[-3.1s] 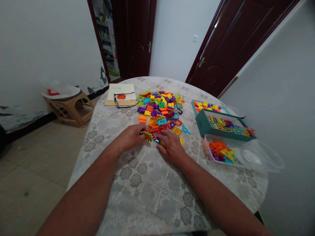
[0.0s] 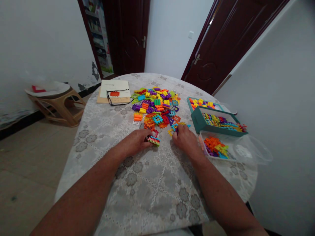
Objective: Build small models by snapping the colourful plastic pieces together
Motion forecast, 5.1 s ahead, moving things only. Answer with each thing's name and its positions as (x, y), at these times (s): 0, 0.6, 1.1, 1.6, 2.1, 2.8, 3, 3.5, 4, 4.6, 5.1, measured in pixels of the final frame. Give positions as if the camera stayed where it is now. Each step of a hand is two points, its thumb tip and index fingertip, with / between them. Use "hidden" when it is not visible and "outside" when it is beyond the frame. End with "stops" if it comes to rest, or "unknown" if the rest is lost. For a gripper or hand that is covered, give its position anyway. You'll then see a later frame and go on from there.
multicoloured stack of square pieces: (154, 140) (154, 140) (155, 141) (155, 141) (154, 140) (156, 139) (173, 131) (223, 120) (223, 121) hidden hidden
yellow and red stack of square pieces: hidden hidden hidden hidden hidden hidden hidden hidden hidden (182, 137) (173, 132)
blue square piece: hidden (175, 127) (176, 128) (176, 124) (155, 136) hidden hidden hidden hidden hidden hidden
left hand: (152, 144)/(155, 139) (151, 145)/(156, 140) (152, 145)/(156, 140) (152, 145)/(155, 140) (151, 144)/(156, 138) (154, 143)/(156, 136) (155, 141)/(156, 134) (154, 138)/(154, 134) (151, 134)/(150, 131) (142, 132)/(143, 125) (146, 137)/(148, 133)
right hand: (177, 133)/(177, 130) (160, 138)/(155, 137) (174, 130)/(173, 127) (176, 128)/(176, 127) (161, 136)/(160, 139) (156, 145)/(155, 136) (173, 135)/(172, 128) (223, 123)/(220, 118) (229, 126)/(224, 121) (182, 142)/(183, 137) (175, 137)/(176, 129)

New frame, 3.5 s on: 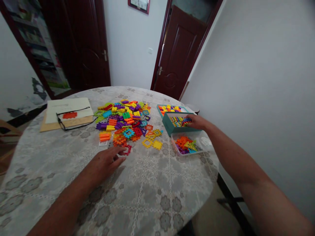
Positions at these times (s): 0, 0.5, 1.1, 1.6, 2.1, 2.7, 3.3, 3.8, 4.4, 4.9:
yellow and red stack of square pieces: hidden hidden (157, 146) (148, 143) (146, 144) (144, 144) (122, 158) (127, 161) (128, 159) (130, 158)
left hand: (126, 157)/(127, 152) (122, 153)/(122, 150) (112, 154)/(113, 146) (118, 158)/(120, 153) (120, 158)/(123, 151) (123, 159)/(125, 152) (119, 161)/(121, 158) (122, 164)/(126, 161) (124, 162)/(127, 159) (125, 162)/(131, 149)
right hand: (187, 124)/(185, 119) (192, 126)/(188, 122) (157, 151)/(159, 146) (150, 148)/(150, 139) (147, 148)/(147, 141) (148, 148)/(147, 142) (134, 156)/(129, 149) (141, 148)/(139, 147) (139, 153)/(135, 151) (138, 151)/(137, 153)

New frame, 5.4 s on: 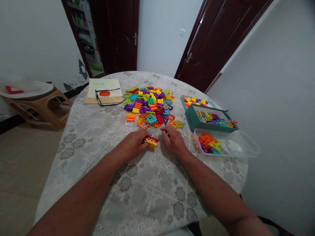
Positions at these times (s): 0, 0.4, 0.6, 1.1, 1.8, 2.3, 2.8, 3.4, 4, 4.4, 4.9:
yellow and red stack of square pieces: (152, 142) (152, 143) (151, 143) (151, 142) (151, 141) (151, 143) (151, 141) (150, 140) (168, 127) (206, 114) (207, 117)
yellow triangle piece: (169, 129) (166, 131) (164, 129) (165, 135) hidden hidden hidden hidden hidden hidden hidden
lime green square piece: (178, 124) (178, 124) (178, 124) (178, 124) (178, 124) (177, 125) (152, 135) hidden hidden hidden hidden
left hand: (148, 143)/(150, 142) (149, 144)/(150, 143) (148, 145)/(149, 143) (148, 144)/(149, 143) (148, 144)/(149, 143) (147, 144)/(149, 143) (147, 145)/(151, 137) (147, 144)/(152, 129) (149, 141)/(152, 123) (143, 132)/(143, 124) (141, 131)/(141, 124)
right hand: (164, 133)/(160, 132) (169, 133)/(169, 134) (166, 132)/(167, 134) (168, 129)/(167, 132) (192, 125)/(189, 121) (180, 126)/(178, 126) (160, 138)/(153, 134) (151, 144)/(148, 135) (167, 135)/(165, 130) (208, 116)/(207, 111) (212, 124)/(206, 114)

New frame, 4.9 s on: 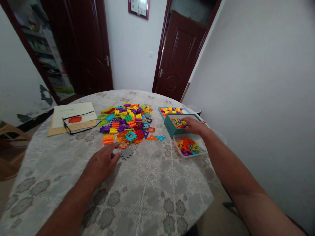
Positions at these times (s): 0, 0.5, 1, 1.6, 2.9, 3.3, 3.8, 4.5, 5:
left hand: (120, 153)/(119, 146) (115, 156)/(117, 147) (125, 162)/(131, 152) (123, 157)/(125, 156) (126, 158)/(130, 150) (127, 158)/(129, 149) (127, 157)/(129, 149) (127, 157)/(129, 149) (128, 156)/(129, 152)
right hand: (187, 128)/(180, 121) (160, 146)/(155, 141) (128, 162)/(127, 151) (139, 148)/(136, 143) (133, 155)/(125, 152) (134, 154)/(127, 153) (135, 151)/(129, 150) (132, 152)/(128, 152) (135, 148)/(130, 148)

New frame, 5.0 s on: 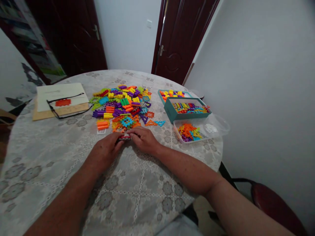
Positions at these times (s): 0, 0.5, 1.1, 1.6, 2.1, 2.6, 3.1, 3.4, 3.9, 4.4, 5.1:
grey and red stack of square pieces: (125, 137) (125, 139) (128, 141) (129, 141) (128, 141) (128, 141) (128, 140) (127, 140) (133, 142) (168, 110) (176, 108)
blue triangle piece: (160, 123) (156, 127) (150, 132) (144, 129) (142, 125) (149, 129) (192, 121) (186, 125) hidden hidden hidden
orange triangle piece: (151, 123) (151, 123) (151, 123) (149, 125) (148, 127) (146, 129) (189, 124) hidden hidden hidden hidden
left hand: (125, 142)/(126, 137) (124, 144)/(127, 139) (125, 146)/(129, 143) (126, 146)/(129, 144) (126, 145)/(129, 143) (126, 146)/(128, 142) (125, 145)/(128, 141) (125, 144)/(128, 141) (129, 147)/(131, 130) (128, 146)/(131, 137) (120, 141)/(123, 136)
right hand: (131, 134)/(126, 134) (153, 127)/(153, 125) (149, 128)/(147, 127) (146, 126)/(146, 125) (142, 130)/(144, 126) (149, 130)/(150, 131) (194, 125)/(194, 127) (190, 127)/(189, 125) (138, 145)/(133, 139) (171, 114)/(167, 111) (178, 111)/(173, 108)

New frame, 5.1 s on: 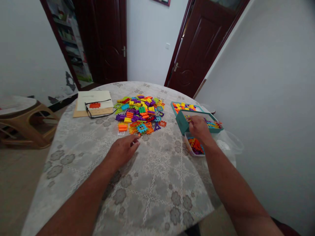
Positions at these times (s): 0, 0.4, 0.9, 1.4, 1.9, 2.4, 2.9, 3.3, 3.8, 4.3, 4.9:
blue square piece: (142, 128) (142, 128) (145, 137) (154, 142) (147, 150) (147, 150) (146, 152) (146, 153) (148, 154) (145, 149) (141, 147)
orange square pieces: hidden hidden hidden hidden (157, 137) (151, 147) (151, 147) (151, 149) stops
left hand: (138, 143)/(139, 139) (128, 142)/(128, 133) (133, 148)/(135, 142) (141, 150)/(143, 144) (143, 149)/(143, 144) (137, 145)/(137, 142) (140, 147)/(140, 142) (140, 150)/(141, 144) (139, 152)/(141, 145) (144, 153)/(148, 145) (140, 147)/(142, 148)
right hand: (190, 123)/(186, 120) (151, 134)/(149, 126) (145, 140)/(143, 132) (157, 141)/(155, 137) (163, 133)/(162, 127) (150, 150)/(146, 145) (148, 152)/(145, 145) (147, 156)/(146, 149) (150, 159)/(148, 151) (146, 154)/(144, 148) (152, 146)/(150, 142)

